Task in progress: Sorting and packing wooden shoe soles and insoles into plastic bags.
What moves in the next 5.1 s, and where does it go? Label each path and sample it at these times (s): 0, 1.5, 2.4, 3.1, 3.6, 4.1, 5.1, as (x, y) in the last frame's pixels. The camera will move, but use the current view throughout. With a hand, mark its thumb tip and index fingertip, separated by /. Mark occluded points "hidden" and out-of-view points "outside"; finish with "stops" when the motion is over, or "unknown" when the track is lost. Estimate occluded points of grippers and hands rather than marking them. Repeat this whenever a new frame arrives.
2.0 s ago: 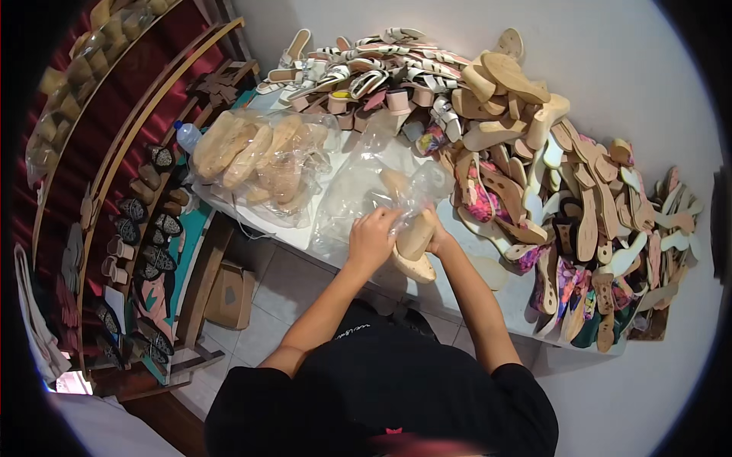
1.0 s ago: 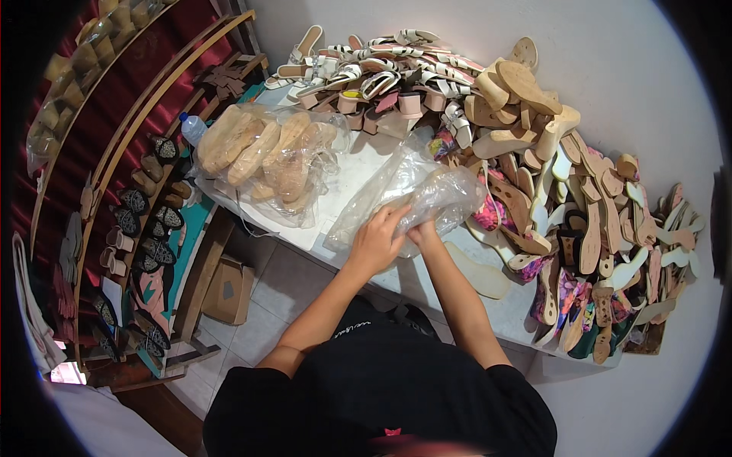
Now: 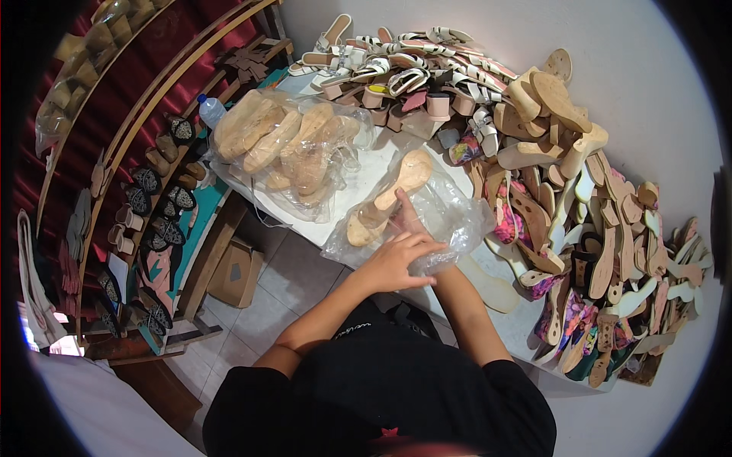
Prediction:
nested pair of wooden soles: (389, 200) (375, 196) (371, 194) (376, 168) (367, 191) stops
pale wooden wedge sole: (583, 150) (583, 150) (583, 150) (583, 150) (583, 150) (586, 144) (633, 187)
wooden wedge sole with drilled holes: (559, 102) (559, 102) (559, 102) (559, 102) (559, 102) (559, 102) (563, 154)
left hand: (429, 274)/(443, 246) (392, 188)/(373, 165) (382, 191)/(364, 164) (428, 174)/(415, 148) (534, 212)/(528, 192) (578, 135)/(568, 133) (558, 168)/(556, 154)
right hand: (397, 188)/(384, 190) (381, 194)/(385, 190) (373, 203)/(376, 197) (483, 234)/(481, 227) (569, 211)/(568, 203) (559, 154)/(584, 156) (626, 213)/(628, 203)

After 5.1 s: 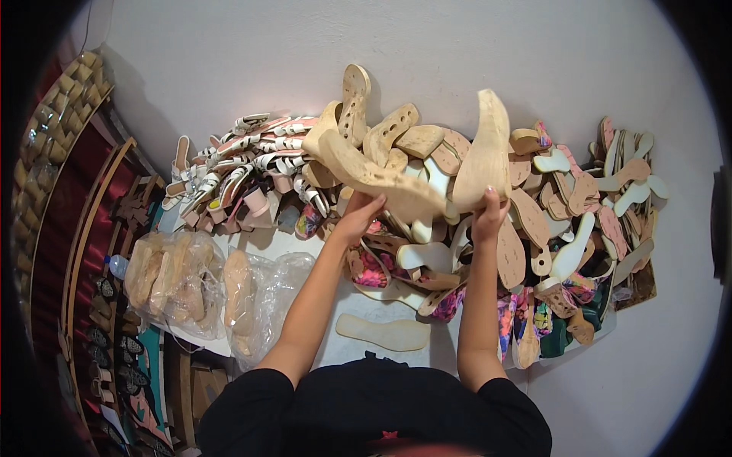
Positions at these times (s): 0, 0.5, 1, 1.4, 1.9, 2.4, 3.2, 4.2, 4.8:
pale wooden wedge sole: (485, 154) (395, 216) (384, 234) (380, 269) (365, 298) (345, 338) (346, 297) (362, 334) (309, 332)
wooden wedge sole with drilled holes: (380, 177) (368, 257) (364, 288) (343, 271) (329, 276) (361, 281) (353, 273) (322, 325) (286, 316)
left hand: (381, 195)/(380, 179) (353, 251)/(365, 239) (354, 271)/(367, 258) (333, 267)/(345, 252) (322, 267)/(334, 254) (343, 290)/(360, 298) (339, 283)/(366, 284) (289, 334)/(255, 307) (262, 322)/(252, 312)
right hand: (488, 189)/(493, 173) (409, 244)/(409, 222) (390, 259)/(397, 238) (403, 293)/(402, 271) (385, 327)/(394, 294) (408, 319)/(378, 304) (372, 276)/(395, 236) (351, 307)/(344, 319) (292, 297)/(292, 315)

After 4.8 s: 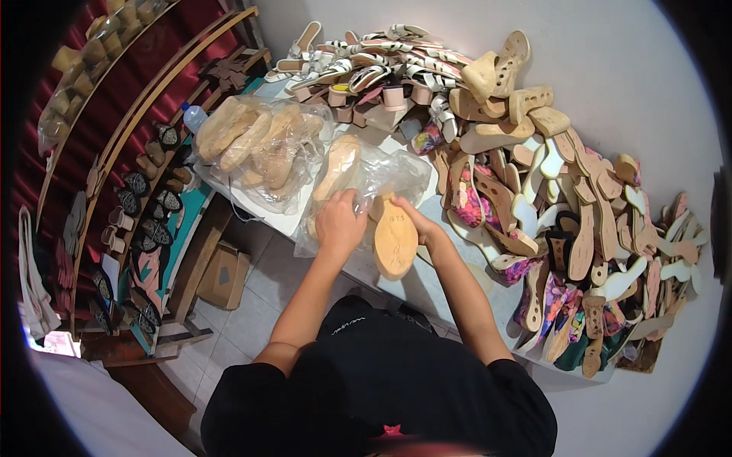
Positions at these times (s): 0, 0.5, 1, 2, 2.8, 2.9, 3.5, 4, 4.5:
nested pair of wooden soles: (335, 177) (335, 177) (335, 177) (335, 177) (335, 177) (335, 177) (335, 177) (335, 177) (354, 159)
pale wooden wedge sole: (395, 238) (383, 203) (355, 197) (344, 200) (349, 199) (351, 202) (349, 204) (350, 202) (356, 195)
wooden wedge sole with drilled holes: (381, 213) (374, 184) hidden hidden hidden hidden hidden hidden hidden
left hand: (363, 206)/(355, 194) (357, 230)/(348, 198) (369, 236)/(364, 205) (370, 233)/(368, 206) (360, 229)/(357, 210) (333, 228)/(328, 209) (332, 256)/(309, 225) (332, 238)/(315, 209) (333, 223)/(324, 196)
right hand: (394, 197)/(380, 217) (396, 171)/(374, 177) (371, 176)/(352, 182) (363, 178)/(332, 182) (361, 184)/(347, 189) (365, 186)/(352, 191) (366, 196)/(364, 201) (367, 196)/(361, 205) (376, 191)/(371, 198)

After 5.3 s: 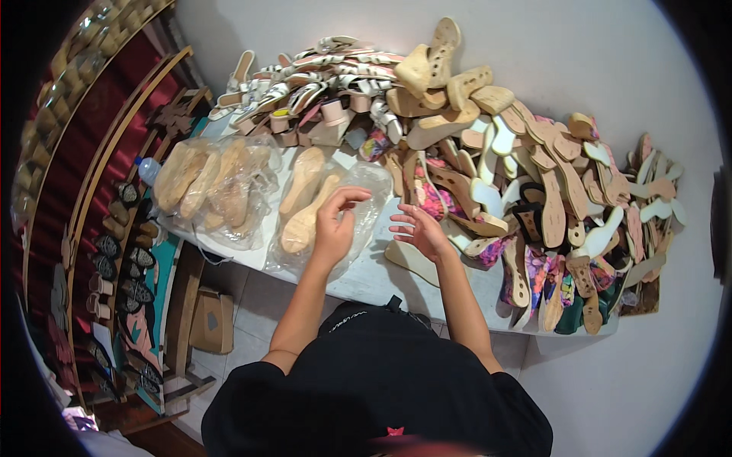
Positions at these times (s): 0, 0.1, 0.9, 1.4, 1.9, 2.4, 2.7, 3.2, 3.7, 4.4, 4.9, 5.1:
wooden wedge sole with pale side: (441, 127) (441, 127) (441, 127) (439, 126) (441, 125) (423, 126) (412, 129) (436, 157) (459, 177) (441, 162) (396, 169) (383, 166)
wooden wedge sole with white patch: (468, 86) (468, 86) (468, 86) (468, 85) (477, 85) (506, 107) (522, 118) (515, 179) (499, 189) (490, 159) (434, 179) (431, 190)
left hand: (349, 211)/(364, 197) (394, 214)/(408, 210) (441, 158)/(432, 138) (425, 144)/(409, 121) (433, 143)/(418, 127) (394, 142)/(410, 143) (383, 151)/(408, 152) (398, 167)/(415, 167) (429, 187)/(431, 176) (422, 190)/(433, 185) (409, 204)/(406, 183) (401, 211)/(398, 183)
right hand: (413, 208)/(399, 207) (439, 203)/(422, 200) (490, 149)/(483, 147) (435, 112)/(461, 98) (468, 102)/(477, 97) (530, 130)/(522, 129) (565, 154)/(560, 143) (583, 174)/(570, 154) (562, 168)/(550, 152) (541, 181)/(529, 172) (487, 213)/(483, 202) (464, 238)/(463, 200)

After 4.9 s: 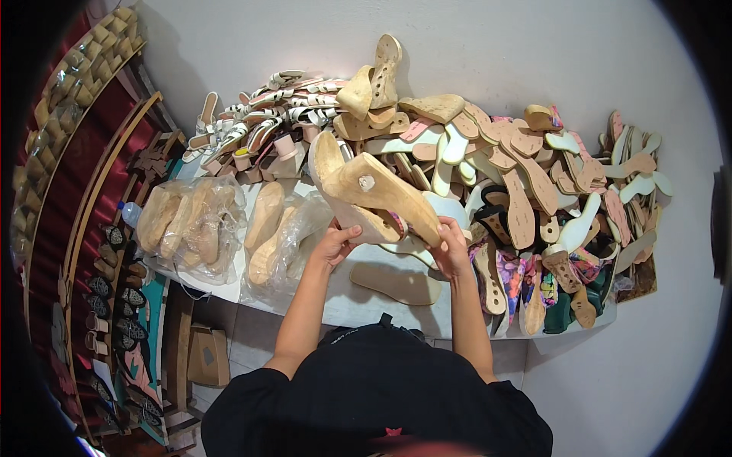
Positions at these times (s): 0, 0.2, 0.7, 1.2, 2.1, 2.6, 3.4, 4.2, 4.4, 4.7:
wooden wedge sole with pale side: (343, 194) (329, 193) (339, 206) (348, 217) (356, 250) (312, 250) (307, 244) (305, 246) (308, 248) hidden
wooden wedge sole with white patch: (382, 199) (373, 211) (369, 237) (370, 247) (376, 269) (323, 262) (311, 253) (306, 250) (312, 254) (319, 255)
left hand: (359, 227)/(358, 206) (351, 235)/(350, 208) (358, 251)/(355, 222) (361, 250)/(356, 224) (334, 253)/(308, 218) (294, 238)/(286, 231) (297, 286)/(270, 276) (303, 289)/(298, 289) (291, 284)/(282, 282) (301, 292)/(291, 292)
right hand: (441, 224)/(439, 214) (415, 253)/(413, 215) (381, 248)/(388, 221) (385, 239)/(388, 224) (401, 243)/(375, 237) (334, 231)/(319, 250) (331, 224)/(314, 229) (328, 221)/(312, 230) (329, 226)/(317, 235) (333, 227)/(319, 234)

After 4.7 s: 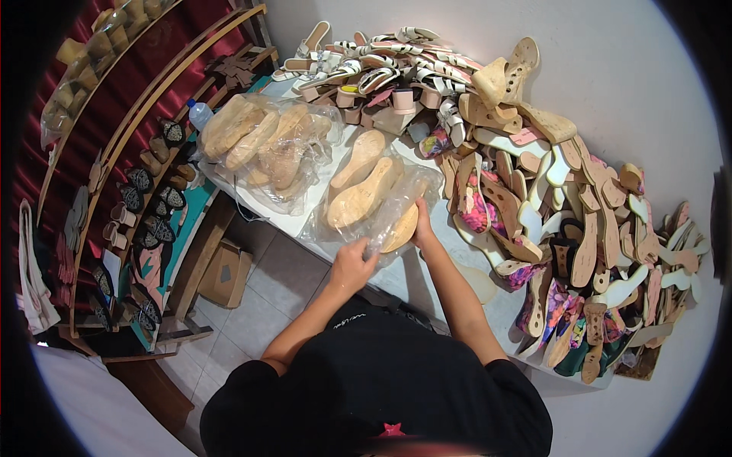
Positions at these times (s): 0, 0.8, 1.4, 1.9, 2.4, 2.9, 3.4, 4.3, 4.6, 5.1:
nested pair of wooden soles: (358, 160) (357, 160) (353, 162) (353, 162) (353, 162) (353, 162) (348, 163) (341, 153) (344, 155) (351, 154)
pale wooden wedge sole: (360, 194) (363, 198) (358, 197) (358, 197) (358, 197) (358, 197) (353, 197) (336, 185) (341, 187) (348, 185)
wooden wedge sole with white patch: (403, 219) (389, 220) (391, 223) (394, 214) (393, 196) (404, 202) (388, 208) (379, 201) (385, 211) (383, 205)
left hand: (376, 251)/(365, 247) (354, 180)/(346, 163) (423, 196)/(397, 171) (419, 176)/(411, 167) (474, 207)/(473, 192) (389, 266)/(380, 262) (382, 254)/(367, 229) (371, 257)/(355, 248) (365, 243)/(351, 239) (364, 266)/(359, 271)
right hand: (418, 196)/(399, 197) (400, 200)/(410, 190) (412, 196)/(410, 201) (400, 198)/(401, 188) (388, 201)/(392, 192) (434, 187)/(450, 172) (407, 214)/(404, 180) (443, 193)/(448, 187) (455, 189)/(452, 177) (476, 196)/(475, 188)

